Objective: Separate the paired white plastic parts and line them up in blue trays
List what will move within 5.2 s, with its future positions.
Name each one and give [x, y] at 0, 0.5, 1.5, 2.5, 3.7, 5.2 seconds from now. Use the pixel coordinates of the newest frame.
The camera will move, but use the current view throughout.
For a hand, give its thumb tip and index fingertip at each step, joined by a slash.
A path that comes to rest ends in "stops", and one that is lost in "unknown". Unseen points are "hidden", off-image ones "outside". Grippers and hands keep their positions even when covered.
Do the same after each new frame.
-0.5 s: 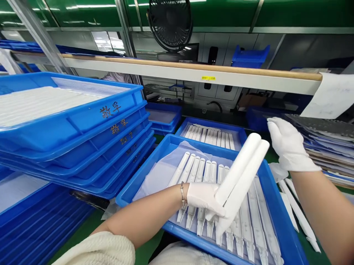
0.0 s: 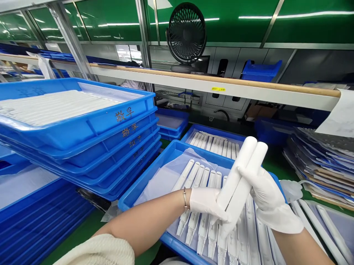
pair of long white plastic parts: [241, 182] [242, 171] [237, 179] [240, 182] [263, 197] [245, 188]
left hand: [232, 230]/[237, 221] [233, 190]/[233, 185] [245, 217]/[243, 204] [245, 238]/[244, 189] [246, 238]/[237, 227] [236, 200]/[231, 202]
right hand: [240, 169]/[238, 165] [249, 163]/[245, 162] [236, 169]/[236, 176] [237, 168]/[238, 176] [299, 155]/[270, 164] unknown

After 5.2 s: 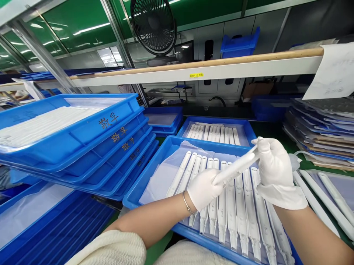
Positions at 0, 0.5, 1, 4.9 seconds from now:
left hand: [229, 182]/[225, 184] [229, 186]/[222, 191] [231, 184]/[222, 191] [175, 166]/[176, 158]

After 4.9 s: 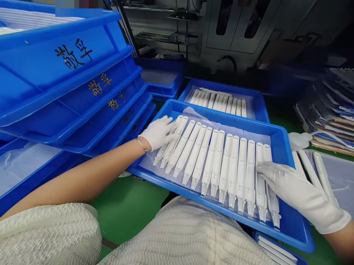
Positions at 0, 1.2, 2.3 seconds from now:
left hand: [176, 135]/[177, 126] [174, 120]/[172, 113] [176, 121]/[173, 116]
right hand: [265, 174]/[257, 170] [229, 166]/[212, 158] [183, 164]/[170, 157]

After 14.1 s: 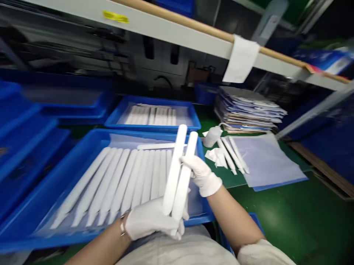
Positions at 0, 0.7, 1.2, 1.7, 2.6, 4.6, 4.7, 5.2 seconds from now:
pair of long white plastic parts: [180, 175] [191, 165] [186, 164] [181, 165] [185, 170] [183, 171] [182, 171] [184, 166]
left hand: [182, 229]/[187, 218] [190, 207]/[188, 190] [184, 195]/[184, 194] [176, 190]/[175, 182] [185, 211]/[187, 196] [178, 221]/[174, 204] [177, 219]/[173, 201] [175, 207]/[172, 197]
right hand: [182, 158]/[180, 165] [186, 152]/[188, 152] [181, 156]/[182, 157] [183, 156]/[181, 154] [182, 163]/[178, 162] [194, 132]/[189, 145] [186, 141]/[186, 147] [188, 148]/[185, 145]

